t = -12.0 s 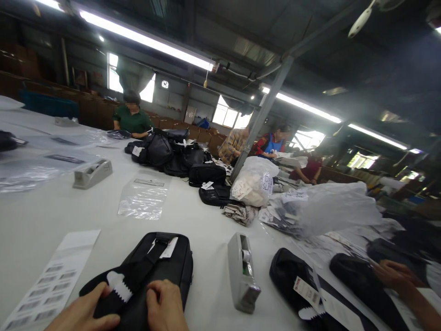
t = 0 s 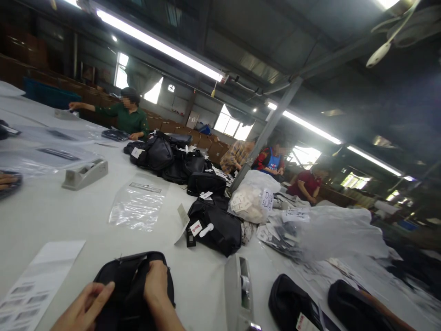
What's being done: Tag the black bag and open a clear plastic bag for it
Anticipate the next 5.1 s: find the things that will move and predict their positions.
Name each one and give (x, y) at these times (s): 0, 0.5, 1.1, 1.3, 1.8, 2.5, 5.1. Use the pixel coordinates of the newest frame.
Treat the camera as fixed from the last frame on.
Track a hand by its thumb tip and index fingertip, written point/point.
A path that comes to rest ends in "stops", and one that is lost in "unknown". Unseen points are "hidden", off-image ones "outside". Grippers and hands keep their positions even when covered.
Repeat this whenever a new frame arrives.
black sling bag: (132, 292) (133, 299) (131, 297) (131, 299) (131, 297) (126, 298) (119, 323)
white paper hang tag: hidden hidden (116, 280) hidden hidden hidden (101, 289)
left hand: (116, 286)/(114, 292) (132, 279)/(125, 287) (118, 271)/(119, 271) (128, 272)/(133, 268) (129, 270)/(134, 263) (130, 263)/(134, 268) (83, 319)/(86, 302)
right hand: (148, 268)/(144, 271) (158, 272)/(152, 267) (158, 276)/(154, 282) (155, 273)/(147, 268) (147, 268)/(147, 272) (147, 267)/(138, 268) (149, 296)/(153, 287)

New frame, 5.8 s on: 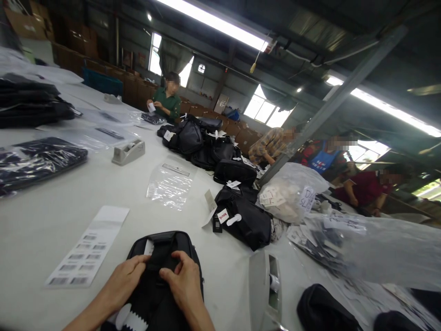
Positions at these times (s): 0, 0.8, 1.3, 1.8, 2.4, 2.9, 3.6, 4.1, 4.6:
black sling bag: (160, 283) (162, 280) (162, 252) (157, 270) (160, 269) (159, 267) (157, 273) (158, 267) (161, 267)
white paper hang tag: (148, 249) (149, 248) (155, 239) (155, 239) (155, 239) (155, 239) (158, 236) (155, 245) (155, 249)
left hand: (146, 259)/(153, 262) (156, 261)/(159, 253) unknown
right hand: (165, 271)/(169, 257) (169, 249)/(179, 242) (163, 256)/(160, 241) (170, 257)/(170, 237) (166, 272)/(168, 239) (168, 266)/(171, 244) (167, 264)/(160, 247) (166, 274)/(161, 252) (168, 272)/(165, 248)

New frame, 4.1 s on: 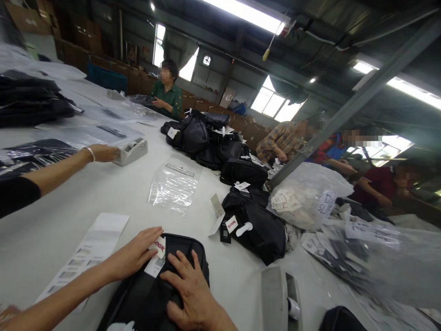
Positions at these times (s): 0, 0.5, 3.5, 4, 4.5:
black sling bag: (157, 290) (164, 289) hidden (185, 226) (185, 226)
clear plastic bag: (174, 187) (174, 187) (180, 192) (184, 191) (185, 193)
left hand: (151, 247)/(160, 232) (161, 256)/(158, 259) unknown
right hand: (165, 307)/(160, 277) (167, 306)/(164, 272) (193, 221)/(188, 225) (194, 216)/(192, 220) (200, 209)/(196, 213)

